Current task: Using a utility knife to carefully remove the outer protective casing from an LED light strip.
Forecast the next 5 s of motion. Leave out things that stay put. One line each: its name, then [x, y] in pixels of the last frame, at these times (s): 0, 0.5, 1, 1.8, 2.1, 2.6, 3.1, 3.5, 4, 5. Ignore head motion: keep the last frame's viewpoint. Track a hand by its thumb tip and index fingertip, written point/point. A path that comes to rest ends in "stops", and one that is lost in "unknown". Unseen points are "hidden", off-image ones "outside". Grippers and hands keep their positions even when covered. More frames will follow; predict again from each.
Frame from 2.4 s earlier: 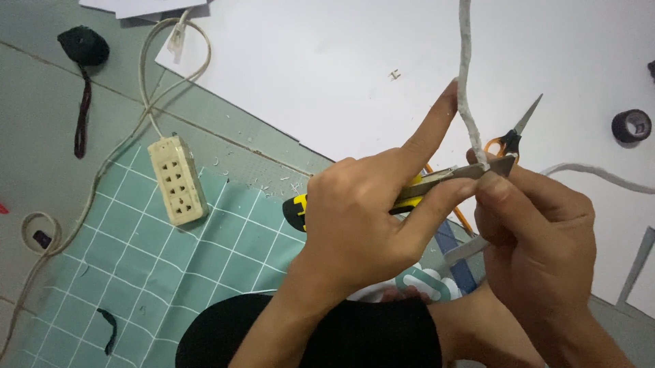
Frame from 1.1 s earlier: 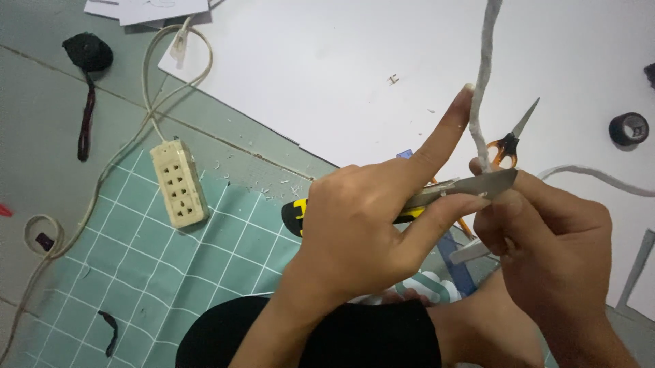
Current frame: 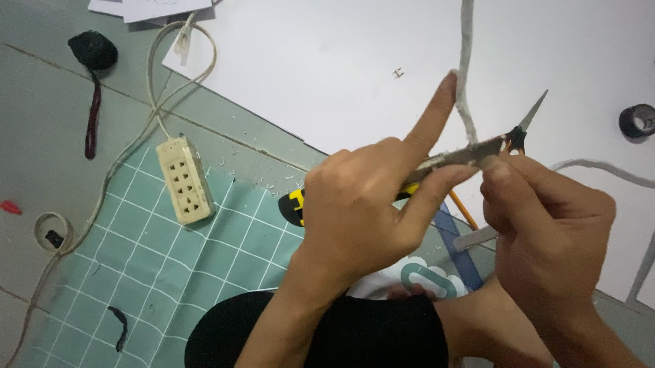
yellow and black utility knife: [408, 182] [402, 184] [406, 185] [416, 183] [398, 178] [393, 161] [393, 174] [393, 186] [402, 195] [410, 181]
white LED light strip: [470, 131] [468, 134] [471, 139] [473, 134] [457, 129] [472, 154] [462, 185] [456, 140] [468, 148] [494, 149]
left hand: [466, 162]/[442, 81] [470, 180]/[446, 78] [470, 177]/[448, 79] [477, 170]/[452, 82] [461, 157]/[440, 75] [444, 150]/[429, 91] [442, 169]/[451, 116] [447, 172]/[438, 85] [462, 180]/[446, 99] [483, 180]/[473, 109]
right hand: [495, 173]/[481, 200] [492, 182]/[464, 168] [491, 179]/[466, 166] [496, 175]/[469, 184] [486, 183]/[479, 218] [504, 150]/[458, 141] [476, 175]/[435, 170] [483, 183]/[453, 137] [488, 182]/[473, 149] [509, 185]/[486, 149]

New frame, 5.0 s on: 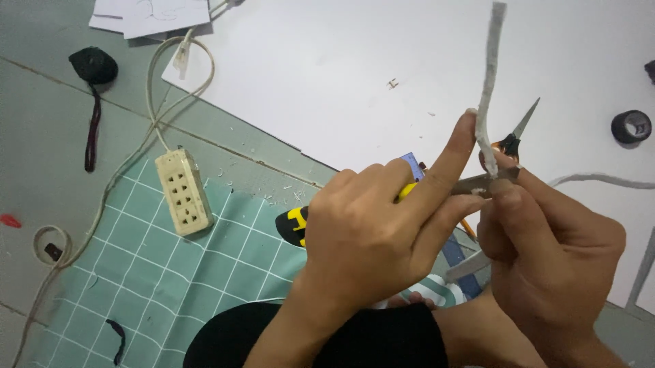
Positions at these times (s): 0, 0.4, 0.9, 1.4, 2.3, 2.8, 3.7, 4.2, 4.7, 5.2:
yellow and black utility knife: [405, 192] [402, 197] [407, 216] [419, 213] [373, 188] [327, 159] [330, 179] [370, 170] [366, 170] [404, 216]
white LED light strip: [488, 158] [484, 153] [488, 165] [481, 174] [470, 184] [472, 175] [517, 107] [455, 127] [446, 86] [486, 56]
left hand: [477, 190]/[465, 121] [473, 189]/[462, 125] [471, 228]/[475, 147] [462, 225]/[468, 180] [436, 228]/[406, 104] [386, 148]/[381, 132] [395, 198]/[399, 146] [417, 164]/[414, 149] [431, 173]/[375, 77] [470, 229]/[451, 99]
right hand: [503, 193]/[480, 158] [516, 202]/[490, 144] [486, 225]/[502, 158] [481, 238]/[499, 173] [511, 212]/[466, 166] [527, 198]/[522, 210] [513, 138]/[478, 114] [421, 202]/[393, 204] [454, 201]/[411, 192] [487, 210]/[451, 178]

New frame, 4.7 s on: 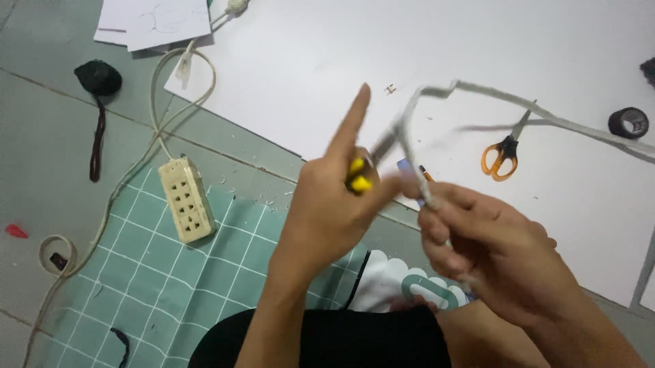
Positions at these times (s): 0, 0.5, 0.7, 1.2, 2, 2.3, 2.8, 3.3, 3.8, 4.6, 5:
yellow and black utility knife: [359, 176] [395, 219] [391, 217] [391, 223] [392, 203] [389, 205] [388, 206] [396, 207] [388, 213] [363, 220] [369, 212]
white LED light strip: [435, 93] [473, 64] [464, 81] [466, 89] [453, 85] [455, 88] [457, 93] [457, 87] [456, 98] [458, 116] [455, 108]
left hand: [421, 177]/[366, 87] [458, 230]/[437, 106] [457, 226]/[442, 109] [461, 238]/[449, 117] [455, 209]/[449, 117] [451, 217]/[449, 124] [450, 222]/[455, 135] [458, 215]/[456, 130] [450, 237]/[457, 147] [411, 263]/[441, 178] [431, 236]/[446, 155]
right hand: [447, 204]/[406, 197] [479, 212]/[444, 182] [475, 224]/[438, 200] [492, 220]/[446, 219] [475, 204]/[442, 194] [469, 206]/[447, 218] [470, 218]/[437, 216] [467, 210]/[451, 229] [465, 217]/[435, 231] [441, 237]/[410, 227] [444, 223]/[416, 227]

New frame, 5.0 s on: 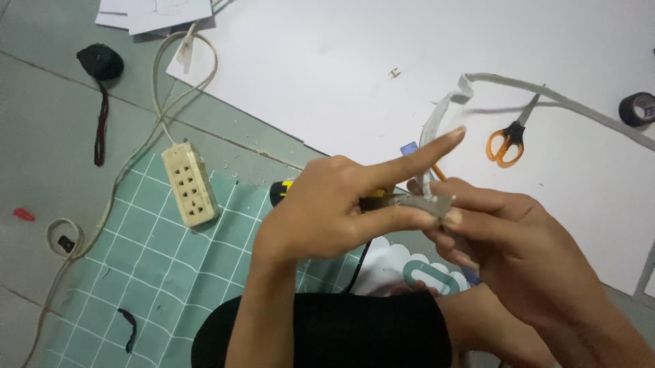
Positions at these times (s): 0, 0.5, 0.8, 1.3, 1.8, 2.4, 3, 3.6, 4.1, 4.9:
yellow and black utility knife: [370, 200] [397, 193] [400, 192] [434, 173] [384, 181] [374, 183] [369, 176] [333, 160] [382, 195] [389, 206]
white LED light strip: [462, 92] [463, 71] [460, 67] [446, 76] [450, 71] [484, 47] [464, 59] [444, 84] [449, 74] [464, 85]
left hand: [434, 224]/[452, 141] [456, 197]/[456, 109] [462, 192]/[455, 101] [454, 179]/[444, 97] [426, 162]/[439, 96] [437, 181]/[418, 132] [420, 173]/[406, 124] [375, 152]/[371, 111] [448, 190]/[414, 74] [454, 204]/[445, 100]
right hand: [449, 212]/[420, 216] [463, 200]/[438, 197] [461, 198]/[443, 204] [488, 177]/[451, 190] [480, 189]/[446, 161] [446, 197]/[457, 147] [434, 199]/[443, 151] [463, 194]/[440, 161] [462, 198]/[433, 165] [457, 216]/[430, 212]

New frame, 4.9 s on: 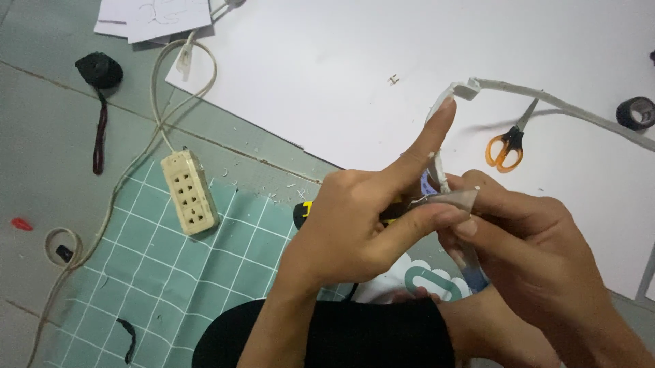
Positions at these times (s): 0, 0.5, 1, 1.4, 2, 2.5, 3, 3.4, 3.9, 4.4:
yellow and black utility knife: [391, 213] [390, 216] [385, 216] [406, 217] [330, 182] [360, 195] [358, 190] stops
white LED light strip: [466, 90] [467, 103] [463, 107] [466, 99] [465, 81] [473, 78] [471, 77] [468, 78] [460, 85] [462, 78]
left hand: [457, 211]/[447, 106] [456, 229]/[459, 130] [448, 235]/[455, 139] [468, 220]/[461, 125] [382, 169]/[355, 89] [422, 198]/[406, 153] [418, 192]/[399, 146] [414, 193]/[393, 148] [417, 184]/[395, 146] [415, 182]/[394, 146]
right hand: [460, 221]/[432, 217] [470, 232]/[442, 231] [464, 238]/[440, 237] [467, 244]/[447, 215] [462, 224]/[439, 186] [442, 231]/[439, 179] [443, 219]/[443, 179] [442, 217]/[439, 181] [444, 221]/[444, 180] [446, 213]/[446, 177]

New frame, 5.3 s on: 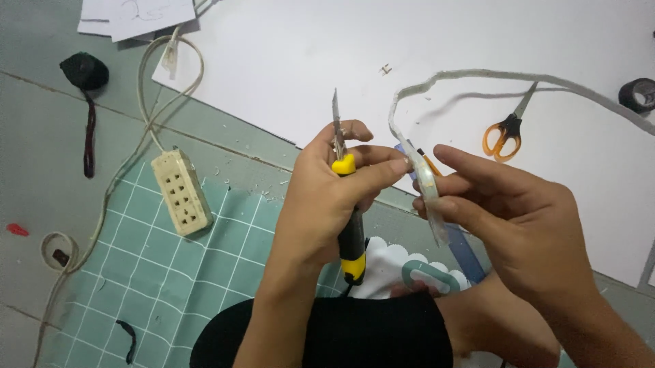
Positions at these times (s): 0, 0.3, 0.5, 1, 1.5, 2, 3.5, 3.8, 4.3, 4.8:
yellow and black utility knife: [345, 172] [347, 168] [348, 170] [344, 184] [322, 184] [327, 203] [336, 162] [327, 159] [332, 167] [364, 197]
white LED light strip: [430, 83] [428, 85] [427, 81] [436, 82] [462, 103] [485, 112] [372, 93] [358, 90] [375, 94] [414, 140]
left hand: [395, 165]/[376, 135] [392, 160]/[376, 134] [400, 167]/[384, 135] [388, 153]/[387, 123] [362, 177]/[394, 153] [374, 209]/[410, 176] [380, 136]/[377, 158] [377, 130]/[375, 140] [386, 149]/[399, 144] [449, 198]/[388, 69]
right hand: [441, 211]/[441, 154] [441, 199]/[442, 147] [445, 192]/[443, 139] [408, 230]/[421, 156] [482, 106]/[468, 111] [518, 103]/[491, 98] [385, 178]/[374, 137] [391, 183]/[381, 142] [436, 171]/[416, 155] [449, 195]/[435, 166]

